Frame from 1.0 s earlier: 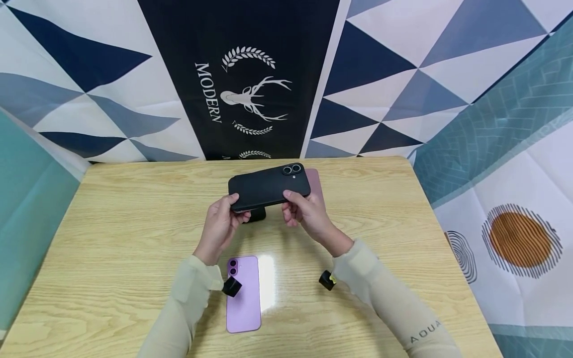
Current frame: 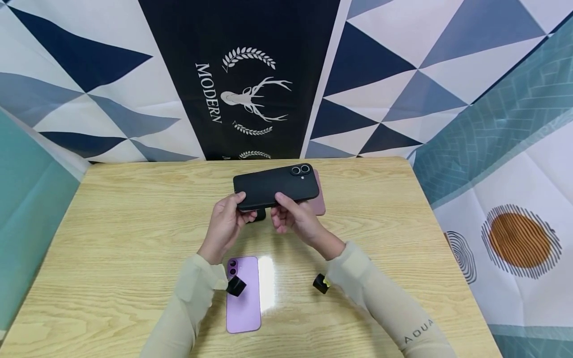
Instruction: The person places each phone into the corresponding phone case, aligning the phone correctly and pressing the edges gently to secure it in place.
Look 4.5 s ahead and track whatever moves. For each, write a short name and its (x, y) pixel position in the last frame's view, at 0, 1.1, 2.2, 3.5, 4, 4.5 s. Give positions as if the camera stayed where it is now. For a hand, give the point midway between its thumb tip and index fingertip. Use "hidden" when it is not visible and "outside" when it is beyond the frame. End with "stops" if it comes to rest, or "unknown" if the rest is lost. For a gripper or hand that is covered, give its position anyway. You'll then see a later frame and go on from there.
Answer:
phone in a black case: (276, 186) (285, 191) (279, 185) (281, 180) (282, 177) (282, 175)
left hand: (257, 197) (264, 203) (267, 205) (272, 207) stops
right hand: (283, 205) (275, 213) (278, 208) (279, 211) (278, 211) (284, 193)

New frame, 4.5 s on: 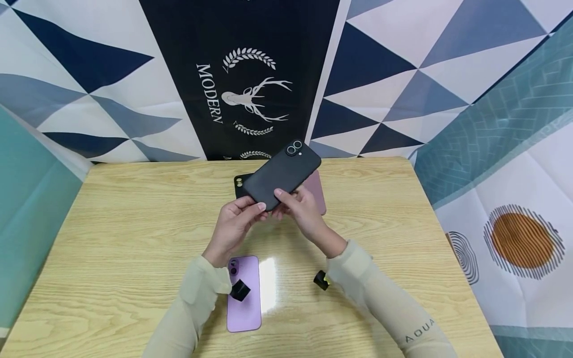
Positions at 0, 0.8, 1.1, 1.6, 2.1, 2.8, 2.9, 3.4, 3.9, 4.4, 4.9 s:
phone in a black case: (282, 175) (280, 176) (283, 178) (285, 184) (299, 189) (326, 188) (328, 187) (338, 187) (342, 188) stops
left hand: (273, 205) (282, 210) (288, 214) (293, 220) (272, 213) (237, 208) (235, 208) (231, 207) (227, 205) (229, 198) (233, 196)
right hand: (284, 193) (292, 178) (294, 175) (300, 180) (316, 180) (341, 180) (343, 180) (353, 180) (357, 181) stops

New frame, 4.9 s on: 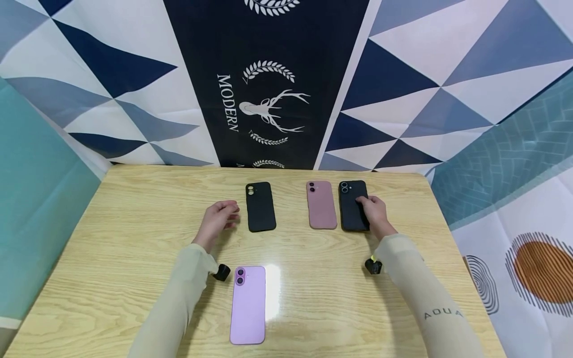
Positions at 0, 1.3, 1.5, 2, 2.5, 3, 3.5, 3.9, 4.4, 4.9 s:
left hand: (244, 204) (254, 201) (256, 204) (259, 202) stops
right hand: (369, 198) (371, 201) (371, 201) (370, 203) (371, 203) (353, 205) (322, 216) (303, 231) (270, 261) (260, 277)

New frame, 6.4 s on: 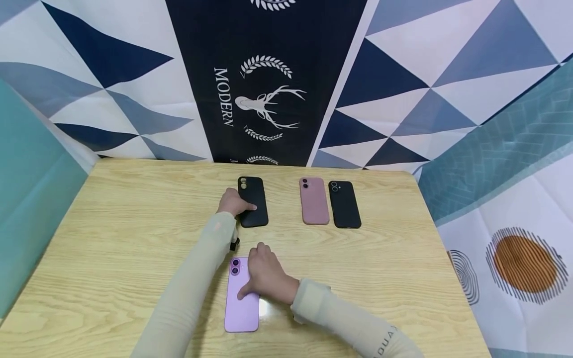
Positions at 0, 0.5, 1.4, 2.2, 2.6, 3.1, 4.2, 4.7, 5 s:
black phone case: (252, 202) (252, 202) (250, 199) (243, 192) (246, 193) (251, 199) (256, 213) (259, 218) (259, 219)
light purple phone: (243, 294) (243, 287) (249, 281) (269, 258) (272, 245) (272, 239) (272, 230) (273, 226) (272, 224)
left hand: (257, 202) (254, 203) (250, 199) (243, 190) (244, 191) (249, 198) (254, 212) (258, 215) (257, 216)
right hand: (255, 281) (254, 268) (258, 259) (283, 238) (288, 226) (289, 220) (288, 210) (288, 206) (288, 203)

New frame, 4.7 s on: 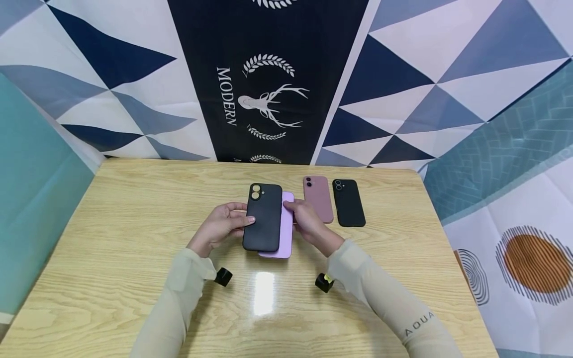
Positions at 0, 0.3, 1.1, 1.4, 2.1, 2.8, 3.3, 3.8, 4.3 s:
black phone case: (263, 217) (263, 218) (265, 221) (268, 221) (270, 222) (270, 222) (271, 223) (273, 225) (272, 229)
right hand: (292, 205) (291, 202) (296, 197) (298, 194) (297, 194) (295, 193) (293, 194) (283, 205) (279, 210)

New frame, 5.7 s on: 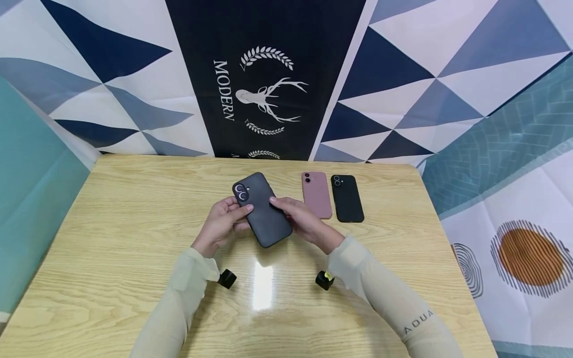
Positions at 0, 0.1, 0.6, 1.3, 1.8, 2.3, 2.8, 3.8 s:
black phone case: (262, 210) (259, 205) (246, 187) (246, 187) (247, 188) (250, 191) (252, 191) (256, 188)
light purple phone: (262, 210) (259, 205) (246, 187) (246, 187) (247, 188) (250, 191) (252, 191) (256, 188)
left hand: (261, 205) (257, 201) (245, 190) (246, 189) (247, 191) (250, 189) (247, 185) (261, 191)
right hand: (279, 203) (278, 204) (271, 219) (282, 207) (272, 213) (281, 205) (285, 195) (286, 195)

